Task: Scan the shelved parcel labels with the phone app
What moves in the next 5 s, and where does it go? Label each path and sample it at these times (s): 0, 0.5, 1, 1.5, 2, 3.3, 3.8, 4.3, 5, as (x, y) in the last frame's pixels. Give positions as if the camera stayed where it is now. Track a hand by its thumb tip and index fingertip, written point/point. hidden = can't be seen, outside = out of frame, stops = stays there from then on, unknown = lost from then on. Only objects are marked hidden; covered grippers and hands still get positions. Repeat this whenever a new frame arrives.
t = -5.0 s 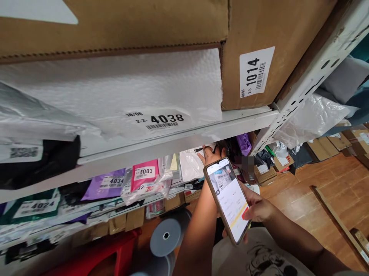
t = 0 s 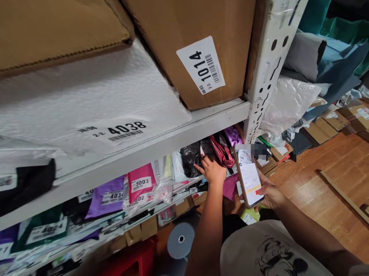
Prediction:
smartphone: (249, 176) (249, 178) (249, 177) (248, 177) (247, 176) (250, 179) (231, 163) (226, 161) (209, 152)
dark red mailer bag: (221, 151) (221, 151) (221, 151) (221, 151) (221, 151) (223, 162) (213, 160) (203, 159) (193, 159)
left hand: (219, 161)/(214, 159) (221, 160)/(214, 158) (221, 160)/(215, 158) (221, 161)/(214, 158) (219, 163)/(215, 160) (220, 149)/(224, 140) (214, 134)/(209, 134) (189, 148)/(189, 144) (195, 148)/(192, 143)
right hand: (255, 196)/(241, 166) (256, 196)/(239, 170) (257, 196)/(239, 170) (255, 196)/(238, 168) (257, 184)/(244, 165) (259, 191)/(247, 168) (237, 171)/(231, 156) (231, 165)/(228, 152) (210, 142)/(203, 140)

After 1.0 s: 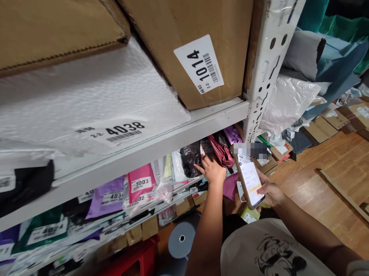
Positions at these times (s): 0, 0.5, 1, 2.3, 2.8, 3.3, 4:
smartphone: (249, 176) (248, 177) (246, 176) (250, 179) (231, 163) (226, 160) (209, 152)
dark red mailer bag: (221, 150) (221, 150) (221, 150) (223, 162) (212, 160) (202, 159) (193, 159)
left hand: (220, 160)/(214, 158) (220, 161)/(214, 158) (219, 162)/(215, 159) (220, 149)/(224, 140) (214, 134)/(209, 133) (189, 148)/(189, 144) (194, 148)/(192, 143)
right hand: (256, 195)/(239, 170) (255, 196)/(238, 168) (257, 184)/(244, 164) (259, 190)/(246, 168) (237, 171)/(231, 156) (231, 165)/(227, 152) (209, 141)/(202, 140)

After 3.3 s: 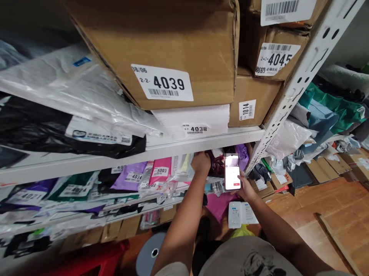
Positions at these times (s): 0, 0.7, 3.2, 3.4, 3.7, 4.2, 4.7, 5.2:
smartphone: (232, 172) (221, 160) (227, 171) (230, 171) (234, 172) (236, 174) (232, 175) (219, 164)
dark red mailer bag: (216, 163) (210, 160) hidden (211, 159) (212, 160) (214, 160) (212, 160) (208, 159)
right hand: (236, 176)/(234, 165) (225, 151)/(218, 149) (232, 190)/(228, 162) (234, 190)/(231, 163) (238, 190)/(234, 164) (238, 194)/(236, 168) (232, 193)/(232, 168) (223, 160)/(219, 154)

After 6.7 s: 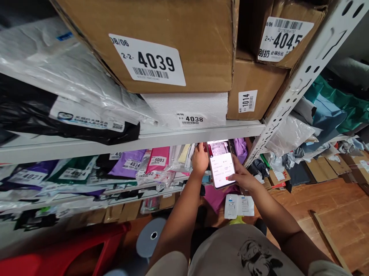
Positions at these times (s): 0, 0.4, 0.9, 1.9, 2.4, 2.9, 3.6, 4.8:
smartphone: (221, 163) (241, 179) (246, 185) (256, 192) (254, 191) (234, 158) (232, 155) (264, 178)
black mailer bag with white label: hidden (229, 150) (229, 150) (232, 154) (225, 154) (217, 153) (217, 154) (225, 155)
right hand: (226, 180)/(222, 154) (243, 196)/(241, 170) (248, 202)/(249, 174) (261, 210)/(254, 181) (262, 208)/(253, 180) (240, 159)/(234, 153) (238, 151)/(231, 148) (265, 195)/(265, 169)

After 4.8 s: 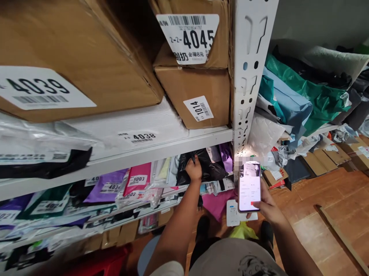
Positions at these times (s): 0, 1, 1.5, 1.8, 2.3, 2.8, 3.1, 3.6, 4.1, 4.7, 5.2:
smartphone: (250, 185) (245, 206) (243, 206) (245, 203) (243, 207) (225, 178) (223, 173) (221, 173) (221, 172) (220, 172) (222, 177)
purple mailer bag: (226, 156) (226, 156) (226, 156) (228, 160) (222, 159) (215, 158) (214, 157) stops
left hand: (195, 156)/(197, 163) (194, 157)/(197, 164) (201, 150)/(202, 156) (228, 144)/(221, 141) (217, 148)/(210, 144) (207, 153)/(204, 150) stops
right hand: (250, 204)/(252, 174) (250, 225)/(247, 188) (250, 226)/(243, 190) (252, 229)/(245, 188) (246, 227)/(243, 191) (229, 184)/(225, 172) (226, 175)/(223, 168) (224, 178)/(223, 167) (219, 193)/(222, 164) (218, 193)/(222, 165) (222, 199)/(224, 168)

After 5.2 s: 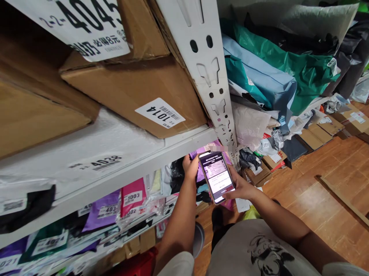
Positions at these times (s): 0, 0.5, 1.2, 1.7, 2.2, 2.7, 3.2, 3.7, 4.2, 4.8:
smartphone: (217, 177) (222, 181) (228, 182) (251, 176) (248, 177) stops
purple mailer bag: (203, 157) (205, 158) (206, 160) (209, 161) stops
right hand: (221, 200)/(219, 167) (225, 184)/(222, 175) (231, 205)/(227, 175) (252, 194)/(254, 165) (250, 195)/(248, 166) (248, 195)/(247, 167) (250, 195)/(252, 164) stops

